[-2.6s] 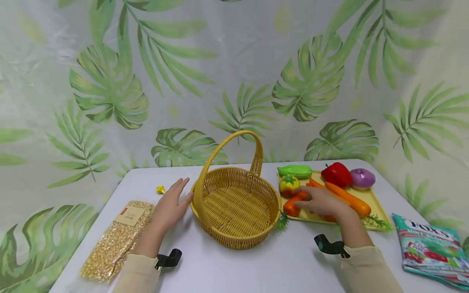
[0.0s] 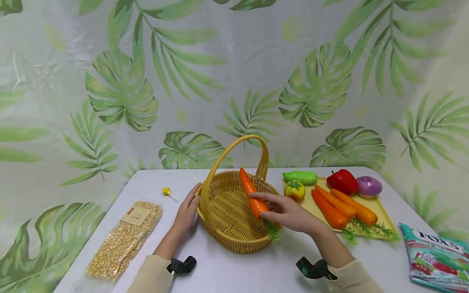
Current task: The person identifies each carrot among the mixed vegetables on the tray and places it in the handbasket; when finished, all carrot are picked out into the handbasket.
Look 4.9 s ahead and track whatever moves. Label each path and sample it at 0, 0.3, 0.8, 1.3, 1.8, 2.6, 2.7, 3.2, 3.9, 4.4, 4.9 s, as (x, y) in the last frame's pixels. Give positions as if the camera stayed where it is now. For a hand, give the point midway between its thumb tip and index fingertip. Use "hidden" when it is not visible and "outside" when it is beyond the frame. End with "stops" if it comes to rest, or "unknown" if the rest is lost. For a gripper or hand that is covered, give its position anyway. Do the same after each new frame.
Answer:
dark orange carrot: (251, 194) (248, 196) (233, 210) (227, 220) stops
dark orange carrot: (329, 209) (329, 209) (329, 209) (329, 209) (329, 209) (329, 209) (329, 209) (329, 209) (329, 209) (319, 207) (315, 206)
right hand: (258, 204) (253, 206) (239, 218) (239, 216) (249, 200) (289, 184) (295, 185) (313, 192) (323, 200) (315, 207) (309, 212)

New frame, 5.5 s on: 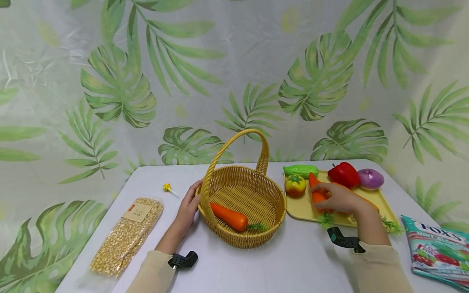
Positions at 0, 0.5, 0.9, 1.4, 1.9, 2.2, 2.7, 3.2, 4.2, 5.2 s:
dark orange carrot: (318, 193) (313, 179) (300, 179) (279, 187) (261, 194) (256, 201) (247, 208) (240, 211) (242, 206) (242, 206)
right hand: (314, 199) (313, 186) (302, 184) (287, 192) (271, 199) (268, 202) (261, 207) (253, 210) (268, 192) (294, 184)

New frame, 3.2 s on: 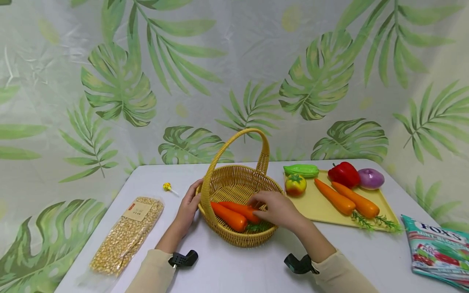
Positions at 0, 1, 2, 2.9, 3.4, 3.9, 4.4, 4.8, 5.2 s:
right hand: (253, 209) (269, 192) (295, 183) (311, 186) (316, 189) (322, 187) (328, 189) (327, 196) (327, 197)

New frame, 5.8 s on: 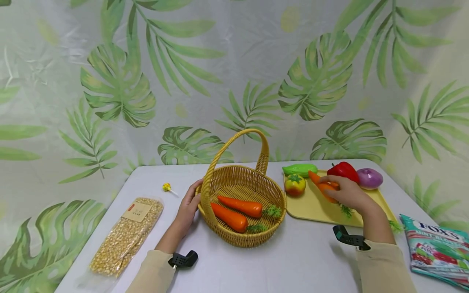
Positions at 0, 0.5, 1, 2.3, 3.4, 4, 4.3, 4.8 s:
light orange carrot: (325, 187) (312, 177) (295, 184) (267, 193) (250, 195) (244, 192) stops
right hand: (321, 186) (315, 180) (302, 184) (277, 188) (271, 193) (277, 187) (284, 186) (296, 184)

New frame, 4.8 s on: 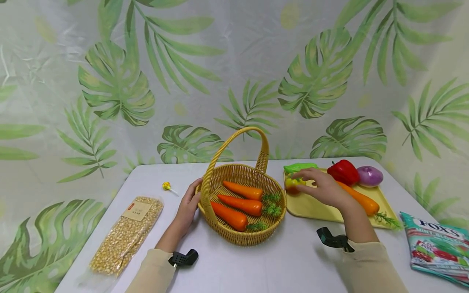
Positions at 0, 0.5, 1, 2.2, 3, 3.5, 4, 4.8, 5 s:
light orange carrot: (357, 198) (357, 198) (357, 198) (354, 197) (352, 199) hidden hidden (332, 191) (331, 187)
right hand: (296, 182) (306, 180) (312, 181) (332, 183) (342, 191) unknown

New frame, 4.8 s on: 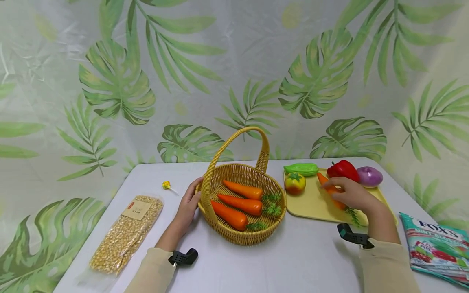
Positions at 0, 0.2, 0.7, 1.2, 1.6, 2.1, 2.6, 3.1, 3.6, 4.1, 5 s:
light orange carrot: (332, 191) (331, 187) (323, 182) (308, 187) (296, 189) (290, 192) (289, 191) (291, 184) (288, 186) (263, 196) (241, 188)
right hand: (328, 192) (327, 188) (320, 188) (308, 191) (298, 193) (292, 195) (290, 195) (294, 187) (298, 187) (276, 192) (266, 192)

